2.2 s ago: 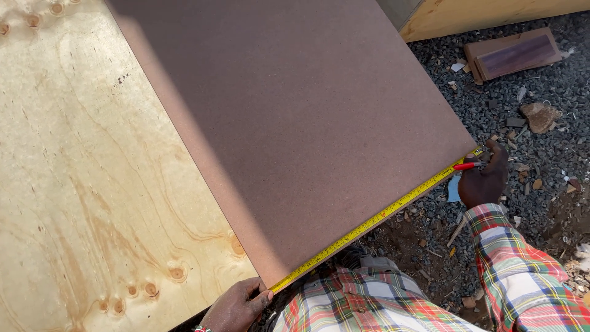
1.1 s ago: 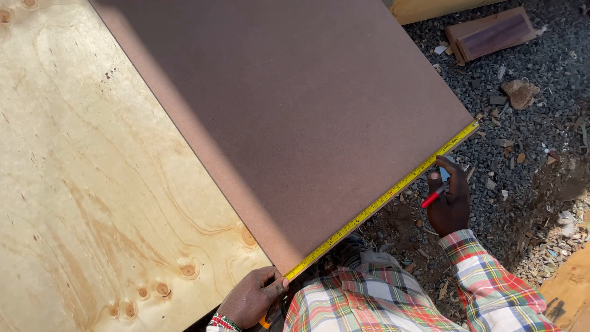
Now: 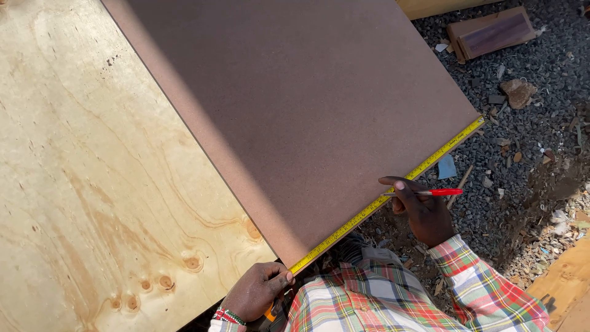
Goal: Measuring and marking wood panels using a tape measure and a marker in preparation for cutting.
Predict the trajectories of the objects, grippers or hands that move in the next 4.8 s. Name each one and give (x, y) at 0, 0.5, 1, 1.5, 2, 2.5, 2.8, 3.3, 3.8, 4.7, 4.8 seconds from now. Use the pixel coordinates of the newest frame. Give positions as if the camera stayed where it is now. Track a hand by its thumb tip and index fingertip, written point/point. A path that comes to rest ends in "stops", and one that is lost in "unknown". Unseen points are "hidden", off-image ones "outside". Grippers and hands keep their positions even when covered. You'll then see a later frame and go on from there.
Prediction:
yellow tape measure with orange case: (369, 210) (383, 198) (378, 203) stops
pen with red cap: (428, 193) (390, 221) (380, 237) (380, 233) (383, 235) (350, 260) (347, 261) (359, 253) stops
right hand: (400, 184)/(380, 182) (356, 226)/(356, 227) (344, 242)/(350, 238) (346, 237)/(350, 236) (349, 237)/(354, 238) (319, 263)/(323, 262) (320, 262)/(322, 261) (329, 253)/(332, 256) stops

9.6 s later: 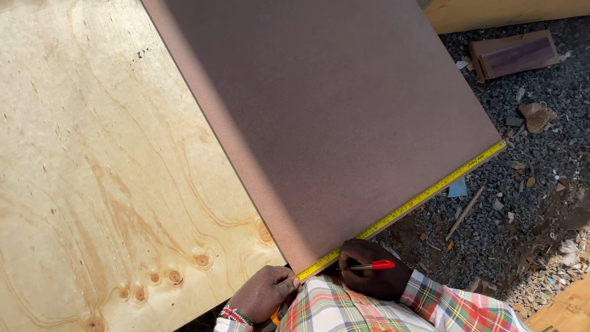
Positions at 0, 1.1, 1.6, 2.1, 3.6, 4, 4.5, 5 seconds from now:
yellow tape measure with orange case: (393, 217) (393, 210) (406, 190) (382, 170) (262, 137) (259, 139) stops
pen with red cap: (369, 267) (502, 153) (501, 138) (526, 162) (328, 295) (330, 298) (310, 228) (276, 175)
right hand: (342, 272)/(346, 271) (493, 151)/(508, 136) (494, 131)/(489, 130) (513, 149)/(513, 149) (336, 275)/(337, 276) (337, 279)/(341, 276) (293, 190)/(292, 182) (259, 156)/(264, 158)

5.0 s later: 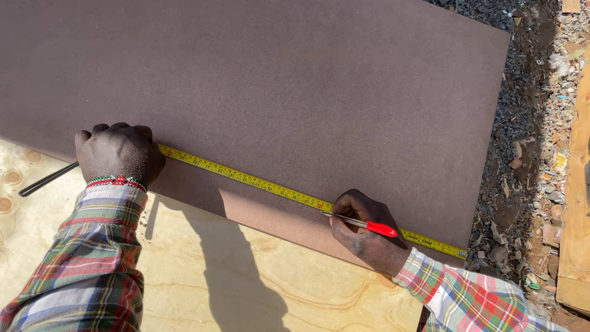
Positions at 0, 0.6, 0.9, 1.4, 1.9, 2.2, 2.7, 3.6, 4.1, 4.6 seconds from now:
yellow tape measure with orange case: (295, 196) (294, 195) (293, 195) (295, 196) (295, 196) (296, 196) (301, 188) (308, 162) (307, 157) (322, 132)
pen with red cap: (363, 224) (361, 223) (362, 223) (363, 221) (359, 225) (360, 221) (364, 214) (367, 205) (372, 239) (543, 315)
left hand: (143, 146)/(142, 141) (146, 148)/(145, 143) (147, 150)/(145, 141) (147, 152)/(146, 143) (147, 151)/(145, 142) (147, 149)/(144, 142) (146, 148)/(146, 140) (156, 146)/(151, 144) (152, 145)/(150, 142) (188, 194)/(198, 202)
right hand: (332, 220)/(337, 218) (331, 218)/(334, 216) (331, 218)/(333, 215) (330, 216)/(334, 214) (329, 221)/(333, 222) (330, 214)/(333, 214) (332, 211)/(335, 209) (336, 205)/(338, 206) (339, 233)/(340, 234) (506, 291)/(478, 283)

